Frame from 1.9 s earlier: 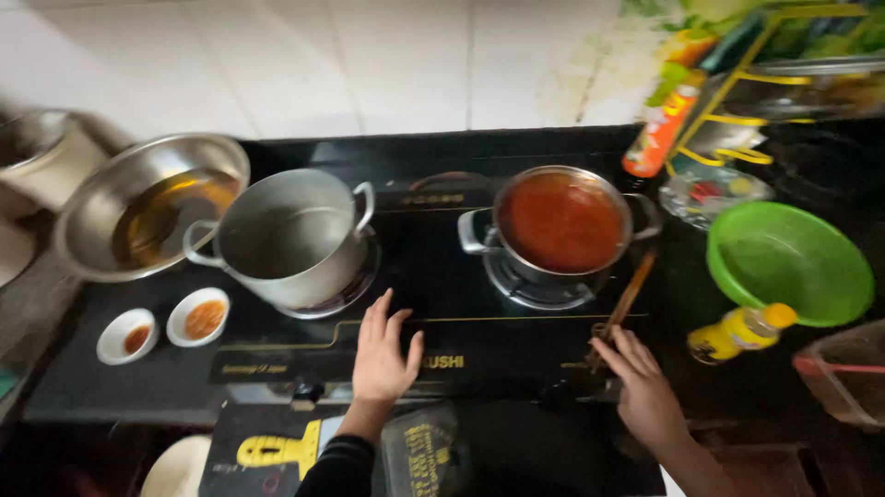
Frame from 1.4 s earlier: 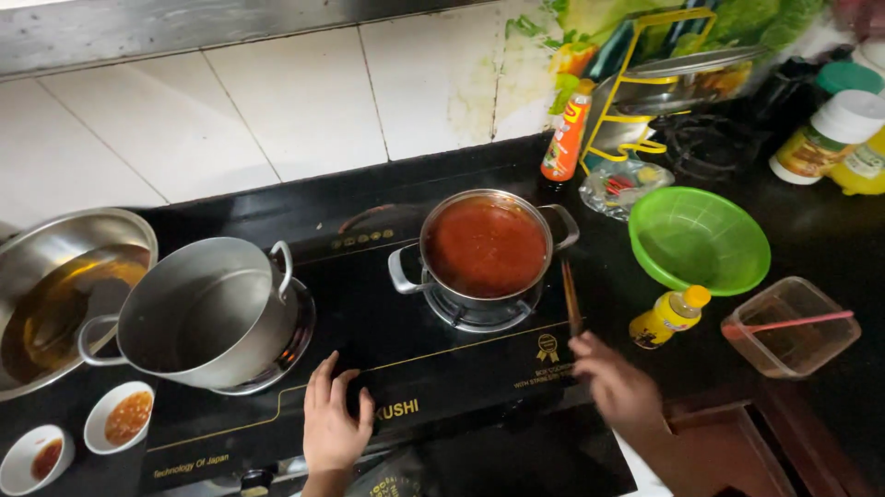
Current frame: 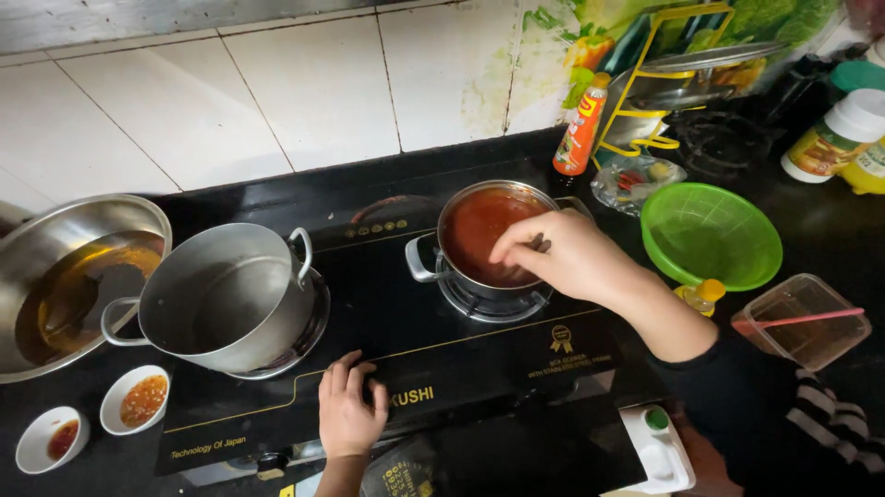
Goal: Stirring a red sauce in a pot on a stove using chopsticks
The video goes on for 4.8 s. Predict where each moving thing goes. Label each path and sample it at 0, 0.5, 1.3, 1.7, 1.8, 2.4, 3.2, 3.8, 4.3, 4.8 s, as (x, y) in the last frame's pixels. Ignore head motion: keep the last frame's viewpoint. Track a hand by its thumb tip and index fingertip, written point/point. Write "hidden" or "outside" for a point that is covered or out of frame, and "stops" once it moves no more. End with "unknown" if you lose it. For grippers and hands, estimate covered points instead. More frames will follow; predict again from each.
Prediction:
brown wooden chopsticks: (530, 251) (508, 239) (497, 216) (492, 213) (507, 211) (534, 217) (546, 220) (529, 232) (515, 213) (530, 192)
right hand: (507, 256)/(493, 263) (496, 243)/(477, 258) (493, 217)/(472, 235) (494, 208)/(469, 224) (504, 209)/(482, 227) (523, 211)/(531, 232) (531, 216)/(512, 224) (510, 234)/(490, 246) (508, 208)/(485, 218) (516, 189)/(504, 198)

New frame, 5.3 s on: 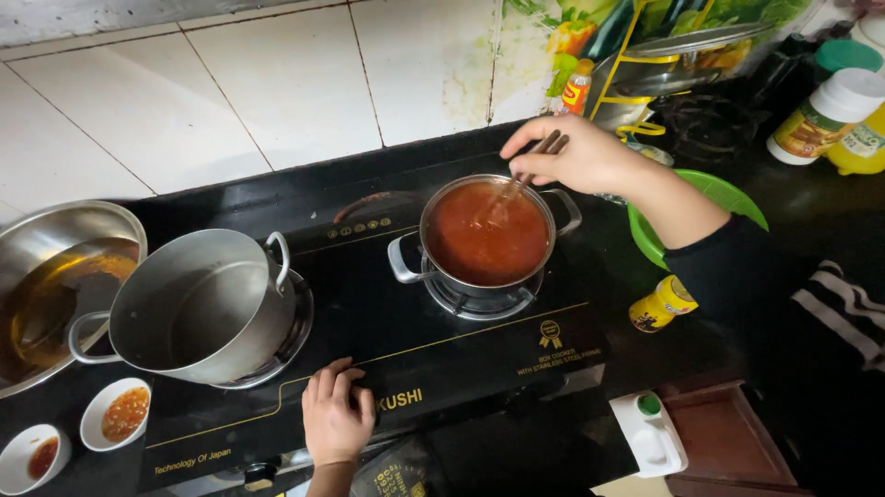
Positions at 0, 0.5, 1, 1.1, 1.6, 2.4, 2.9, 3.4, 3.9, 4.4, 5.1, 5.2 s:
brown wooden chopsticks: (520, 181) (514, 181) (543, 187) (538, 173) (543, 179) (534, 181) (497, 223) (509, 204) (483, 221) (507, 194) (490, 202) (509, 201)
right hand: (512, 165)/(502, 158) (506, 174)/(493, 171) (523, 164)/(516, 170) (525, 155)/(515, 160) (524, 167)/(513, 161) (507, 184)/(501, 187) (476, 213)/(462, 206) (491, 205)/(479, 208) (463, 226)/(443, 221) (490, 193)/(477, 201) (482, 187)/(465, 198) (500, 206)/(479, 222)

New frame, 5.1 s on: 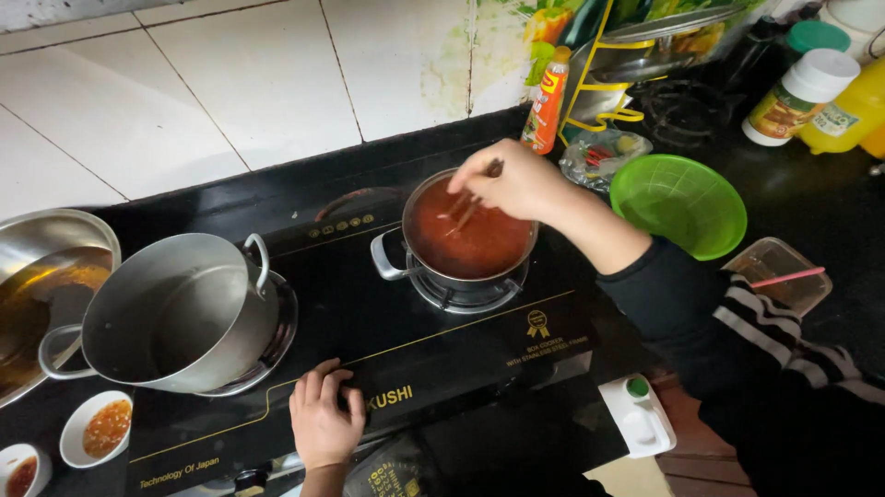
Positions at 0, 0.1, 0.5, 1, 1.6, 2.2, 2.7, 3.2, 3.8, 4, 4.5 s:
brown wooden chopsticks: (473, 196) (491, 194) (485, 181) (483, 184) (496, 196) (472, 209) (486, 222) (523, 230) (528, 233) (546, 213) (549, 233)
right hand: (464, 181)/(447, 193) (483, 199)/(463, 216) (467, 177)/(452, 189) (471, 179)/(456, 192) (488, 203)/(467, 222) (454, 205)/(440, 211) (479, 215)/(455, 216) (516, 225)/(495, 216) (529, 221)/(506, 223) (551, 198)/(531, 195) (549, 227)/(526, 227)

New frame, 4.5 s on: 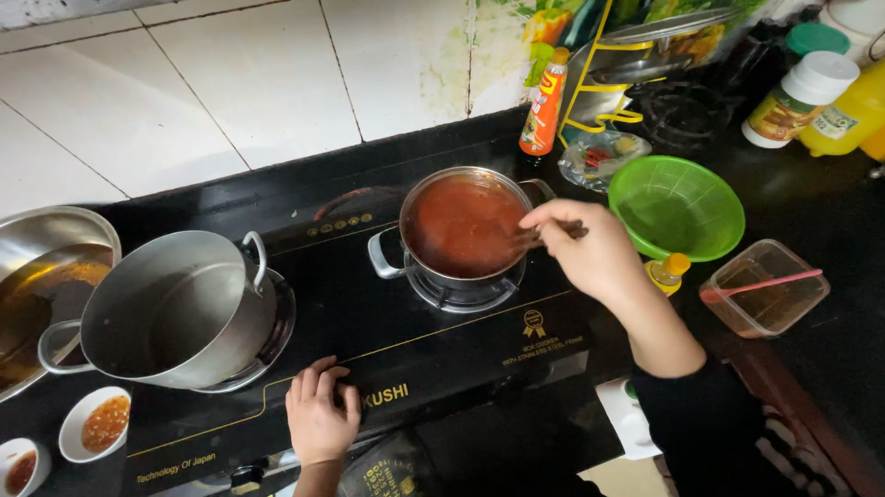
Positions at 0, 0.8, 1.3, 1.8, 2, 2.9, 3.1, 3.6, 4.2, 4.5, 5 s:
brown wooden chopsticks: (543, 233) (528, 257) (546, 263) (554, 260) (560, 256) (515, 234) (504, 256) (490, 257) (486, 234) (485, 244) (488, 222)
clear plastic lid with yellow lettering: (383, 468) (386, 492) (406, 485) (508, 361) (554, 345) outside outside outside outside outside (406, 476)
left hand: (346, 388)/(345, 373) (415, 468)/(395, 455) (420, 480)/(410, 481) (542, 357)/(521, 342) (599, 349)/(580, 336) (398, 468)/(384, 440) (368, 400)/(367, 389) (349, 403)/(348, 389) (404, 496)/(395, 491) (388, 455)/(385, 466) (253, 469)/(283, 493)
right hand: (544, 227)/(522, 227) (522, 247)/(499, 258) (539, 256)/(515, 261) (539, 251)/(517, 251) (543, 250)/(518, 248) (513, 232)/(492, 238) (493, 254)/(472, 263) (480, 251)/(461, 253) (481, 230)/(462, 232) (471, 230)/(453, 230) (471, 206)/(460, 199)

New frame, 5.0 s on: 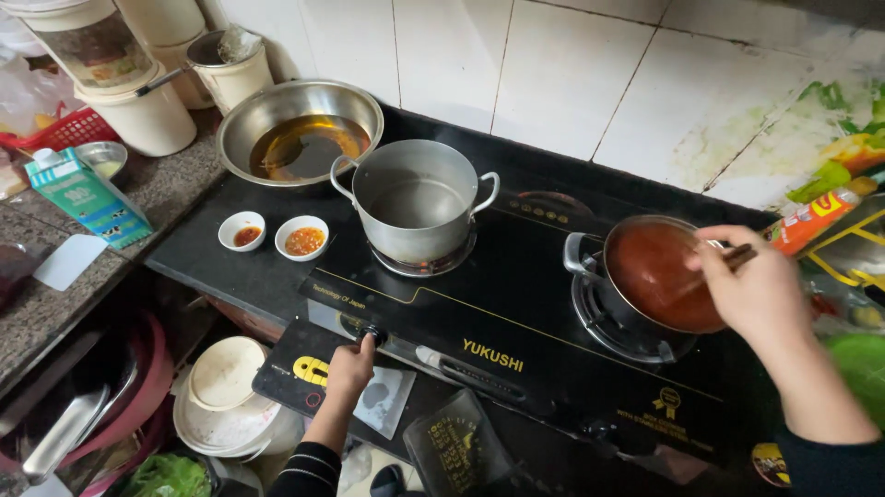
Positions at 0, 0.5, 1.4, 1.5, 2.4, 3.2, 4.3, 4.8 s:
brown wooden chopsticks: (712, 272) (693, 277) (679, 257) (666, 243) (715, 251) (699, 273) (693, 280) (729, 269)
left hand: (371, 334)/(374, 367) (364, 334)/(344, 336) (346, 260)/(336, 253) (345, 259)/(337, 253) (345, 262)/(342, 256) stops
right hand: (706, 248)/(696, 239) (678, 246)/(674, 237) (744, 219)/(734, 259) (729, 210)/(714, 249) (763, 197)/(748, 248) (691, 257)/(679, 251) (658, 272)/(638, 268) (708, 260)/(690, 258)

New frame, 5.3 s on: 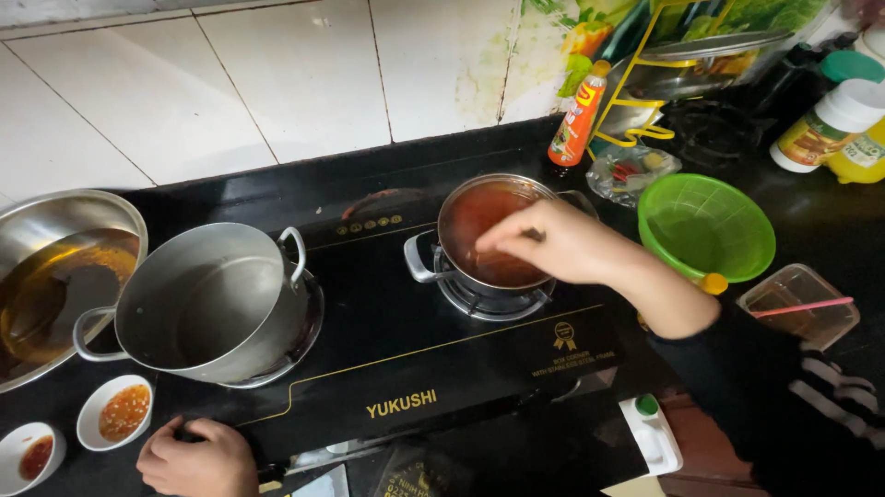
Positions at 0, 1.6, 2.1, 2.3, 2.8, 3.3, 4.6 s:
brown wooden chopsticks: (520, 240) (532, 237) (544, 219) (550, 232) (536, 220) (536, 231) (523, 227)
right hand: (495, 245)/(475, 246) (524, 223)/(514, 215) (533, 206)/(523, 199) (534, 226)/(523, 224) (529, 217)/(514, 213) (520, 236)/(508, 234) (501, 231)/(508, 248)

